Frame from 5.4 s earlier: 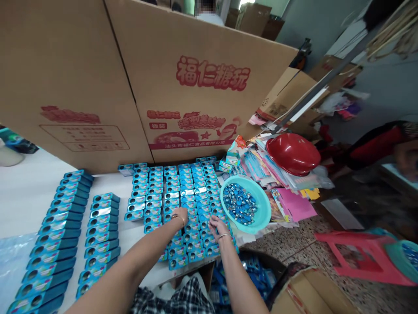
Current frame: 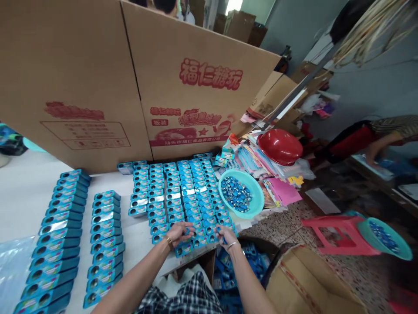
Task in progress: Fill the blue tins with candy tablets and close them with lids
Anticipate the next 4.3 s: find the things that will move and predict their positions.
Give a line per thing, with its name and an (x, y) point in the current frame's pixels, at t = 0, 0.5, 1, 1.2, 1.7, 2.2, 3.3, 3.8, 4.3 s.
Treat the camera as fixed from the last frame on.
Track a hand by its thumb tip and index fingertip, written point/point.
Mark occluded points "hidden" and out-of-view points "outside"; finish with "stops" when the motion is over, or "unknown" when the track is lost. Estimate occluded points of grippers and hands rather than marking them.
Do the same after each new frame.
handful of small blue lids: hidden hidden hidden hidden hidden hidden hidden (238, 189) (222, 195)
left hand: (191, 230)/(192, 226) (192, 234)/(192, 231) (196, 234)/(194, 231) (192, 230)/(194, 228) (194, 243)/(196, 235) (197, 241)/(197, 236) (238, 189)/(237, 188) (242, 183)/(243, 185) (225, 188)/(227, 187)
right hand: (216, 229)/(216, 227) (211, 230)/(214, 224) (219, 231)/(222, 231) (222, 241)/(224, 233) (216, 240)/(216, 234) (214, 235)/(215, 232) (243, 191)/(242, 192) (254, 187)/(252, 191) (257, 186)/(256, 190)

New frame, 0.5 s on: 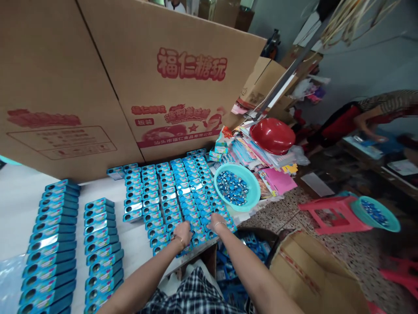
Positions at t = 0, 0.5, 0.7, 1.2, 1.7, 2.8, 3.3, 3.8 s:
handful of small blue lids: hidden hidden hidden hidden hidden hidden (233, 185) (217, 193)
left hand: (190, 235)/(190, 231) (194, 234)/(192, 231) (189, 231)/(191, 228) (193, 243)/(195, 235) (196, 241)/(196, 236) (234, 184)/(233, 183) (237, 179)/(239, 180) (219, 186)/(222, 185)
right hand: (209, 228)/(212, 222) (217, 229)/(220, 228) (221, 238)/(222, 230) (215, 237)/(214, 231) (212, 233)/(214, 230) (239, 185)/(239, 187) (249, 181)/(248, 185) (253, 179)/(252, 184)

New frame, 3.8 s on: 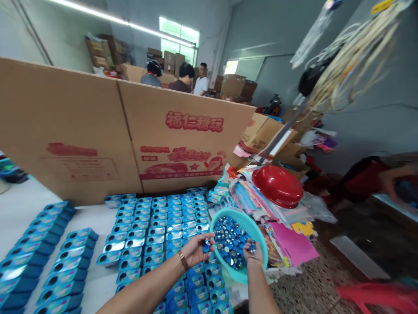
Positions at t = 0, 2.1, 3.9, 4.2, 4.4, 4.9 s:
handful of small blue lids: (206, 246) hidden (113, 243) (121, 231) hidden hidden
handful of small blue lids: (250, 247) hidden (170, 224) (173, 231) (174, 227) (168, 223)
left hand: (209, 236)/(214, 235) (127, 233)/(124, 232) (120, 229)/(122, 231) (129, 220)/(130, 219) (131, 221)/(131, 219) (134, 227)/(132, 224)
right hand: (254, 234)/(254, 240) (153, 225)/(157, 227) (165, 217)/(168, 219) (171, 221)/(174, 220) (170, 221)/(174, 219) (163, 214)/(166, 218)

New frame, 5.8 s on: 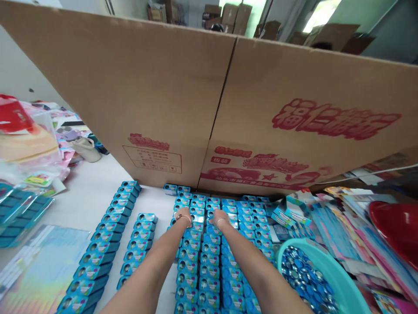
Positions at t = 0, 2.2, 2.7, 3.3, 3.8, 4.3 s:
left hand: (191, 227)/(190, 218) (203, 222)/(203, 215) (215, 216)/(209, 199) (214, 215)/(207, 199) stops
right hand: (209, 222)/(211, 217) (218, 195)/(222, 198) (215, 197)/(216, 195) (213, 198)/(210, 197) (211, 198)/(212, 194) (220, 197)/(221, 194)

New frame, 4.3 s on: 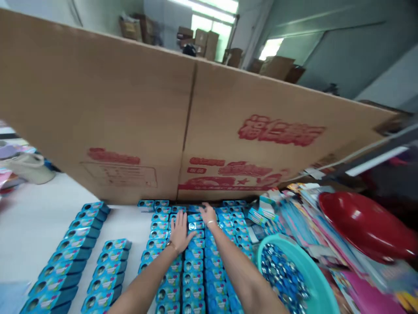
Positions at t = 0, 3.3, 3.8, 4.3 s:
right hand: (200, 208)/(201, 205) (176, 221)/(179, 221) (171, 221)/(176, 215) (184, 211)/(185, 213)

